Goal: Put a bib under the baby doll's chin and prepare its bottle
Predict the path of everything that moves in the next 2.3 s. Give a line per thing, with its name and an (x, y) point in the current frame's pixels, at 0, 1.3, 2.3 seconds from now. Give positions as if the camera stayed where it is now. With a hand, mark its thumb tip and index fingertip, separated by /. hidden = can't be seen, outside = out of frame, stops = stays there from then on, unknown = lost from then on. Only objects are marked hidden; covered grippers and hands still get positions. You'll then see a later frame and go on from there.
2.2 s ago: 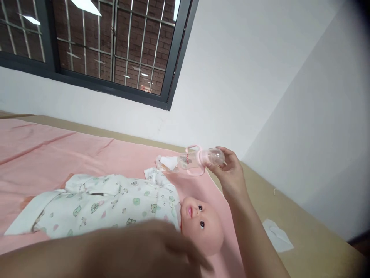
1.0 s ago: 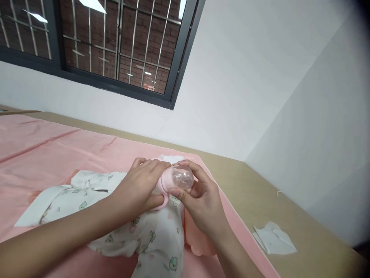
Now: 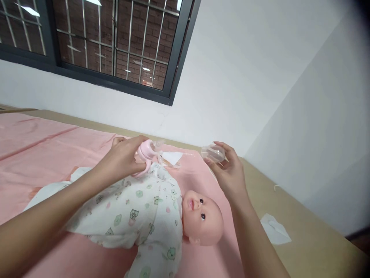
baby bottle with pink handles: (145, 152) (128, 154) (126, 154)
clear bottle cap: (213, 153) (208, 181) (209, 180)
left hand: (143, 162)/(148, 148) (125, 161)/(126, 148) (123, 151)/(117, 132)
right hand: (204, 158)/(212, 145) (206, 182)/(208, 173) (206, 179)/(211, 172)

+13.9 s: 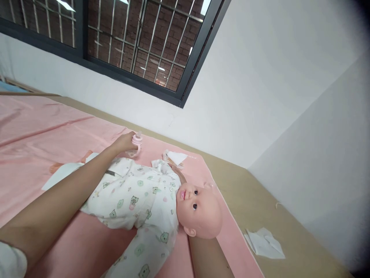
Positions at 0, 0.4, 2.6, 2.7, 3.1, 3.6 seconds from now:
baby doll in white printed pajamas: (139, 195) (138, 194) (154, 218) (149, 214) (151, 215) (154, 217)
left hand: (136, 147)/(137, 139) (135, 150)/(135, 142) (216, 194)/(200, 201) (215, 193)/(200, 196) unknown
right hand: (175, 190)/(182, 190) (167, 190)/(173, 190) (204, 253)/(186, 234) unknown

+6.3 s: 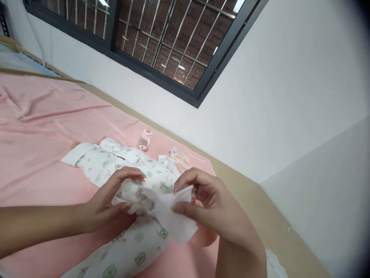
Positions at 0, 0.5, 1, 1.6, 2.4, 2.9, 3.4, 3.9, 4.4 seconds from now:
white tissue bib: (172, 212) (150, 231) (145, 234) (181, 210) (180, 212) (180, 206) (184, 204) (183, 203) (180, 209)
left hand: (127, 204)/(139, 176) (134, 232)/(140, 234) (142, 220)/(149, 224) (189, 201)/(184, 205) (184, 197)/(187, 203) (173, 195)/(189, 198) (177, 191)/(192, 195) (174, 190)/(192, 196) (168, 197)/(190, 209)
right hand: (173, 206)/(177, 193) (151, 206)/(147, 196) (215, 169)/(212, 162) (195, 176)/(196, 176) stops

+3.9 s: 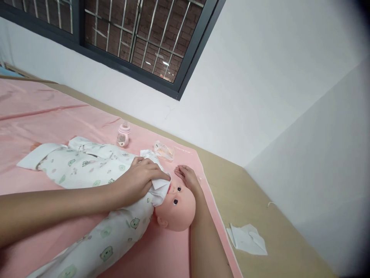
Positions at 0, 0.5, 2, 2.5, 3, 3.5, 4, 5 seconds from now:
white tissue bib: (159, 190) (155, 197) (159, 191) (160, 189) stops
left hand: (147, 179)/(168, 182) (141, 186)/(164, 195) (150, 181)/(164, 182) (148, 183)/(166, 182) (148, 183)/(169, 181) (147, 184)/(169, 188) (149, 183)/(170, 186) (152, 185)/(162, 191)

